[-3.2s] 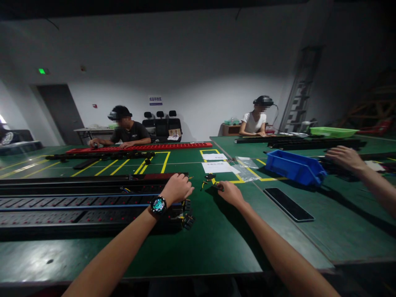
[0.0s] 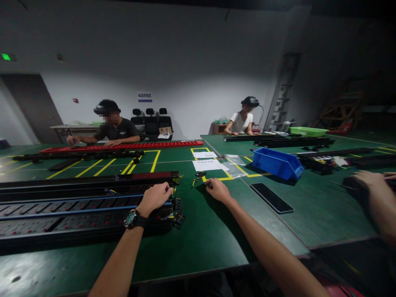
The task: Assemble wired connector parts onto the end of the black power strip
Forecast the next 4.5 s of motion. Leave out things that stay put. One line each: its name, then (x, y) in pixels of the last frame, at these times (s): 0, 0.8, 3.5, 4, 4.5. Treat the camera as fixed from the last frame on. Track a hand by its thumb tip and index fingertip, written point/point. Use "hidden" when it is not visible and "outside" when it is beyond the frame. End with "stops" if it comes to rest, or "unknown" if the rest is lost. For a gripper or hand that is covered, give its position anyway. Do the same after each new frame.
right hand: (208, 188)/(207, 186) (208, 188)/(207, 186) (206, 186)/(203, 184) (202, 178)/(199, 178) (191, 178)/(190, 178)

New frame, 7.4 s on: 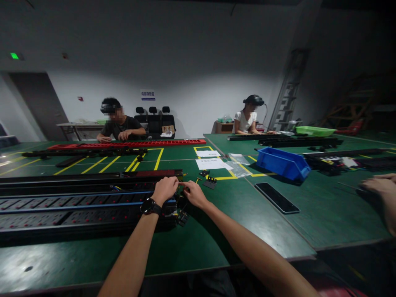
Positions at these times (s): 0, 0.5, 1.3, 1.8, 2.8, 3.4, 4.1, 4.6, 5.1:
flat black end plate: (210, 183) (210, 183) hidden hidden (208, 174) (188, 186) (183, 187) stops
right hand: (185, 189)/(178, 183) (186, 191)/(178, 184) (212, 175)/(210, 176) (209, 180)/(208, 179) (211, 177)/(210, 173) (187, 190)/(183, 184) (185, 191)/(179, 184) (185, 195)/(176, 184) (184, 194)/(177, 185)

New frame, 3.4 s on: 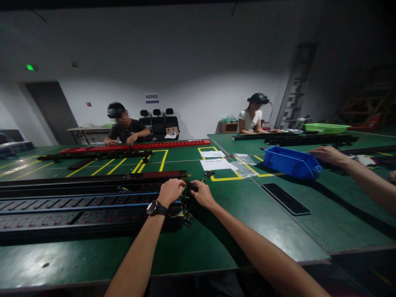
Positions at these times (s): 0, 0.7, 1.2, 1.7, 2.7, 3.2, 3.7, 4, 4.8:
right hand: (192, 191)/(188, 185) (190, 192)/(184, 185) (191, 196)/(180, 186) (189, 195)/(182, 186) (189, 196)/(181, 184) (188, 195)/(182, 184) (188, 194)/(182, 185) (188, 193)/(182, 185) (200, 185)/(198, 176)

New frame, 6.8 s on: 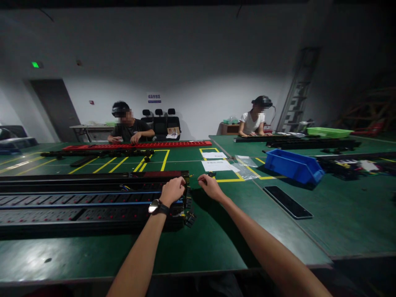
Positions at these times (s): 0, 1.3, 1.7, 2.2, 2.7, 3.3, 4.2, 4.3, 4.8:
small black connector with yellow wire: (211, 174) (206, 168) (210, 174) (215, 172) (198, 175) (196, 175) (196, 176) (195, 175) (194, 178)
right hand: (200, 182)/(197, 181) (204, 170)/(204, 168) (213, 173)/(212, 175) (213, 175)/(217, 175) (201, 176)/(200, 177) (199, 178)/(199, 180) (196, 179)/(196, 175) (193, 178)/(195, 174) (194, 180)/(193, 178)

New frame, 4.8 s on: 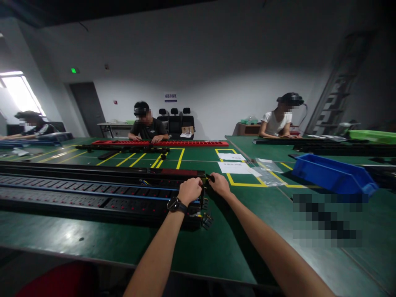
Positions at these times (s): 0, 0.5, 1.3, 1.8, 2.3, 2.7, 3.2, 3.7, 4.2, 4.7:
black connector block with wires: (207, 221) (207, 221) (207, 221) (207, 221) (207, 221) (213, 215) (229, 195) (229, 198) stops
right hand: (210, 180)/(209, 178) (210, 180)/(209, 178) (210, 179)/(208, 179) (210, 180)/(209, 179) (211, 190)/(211, 191) (217, 214)/(216, 214) (233, 194)/(238, 197) (217, 207)/(215, 202) (207, 218)/(201, 218) (205, 214)/(201, 216)

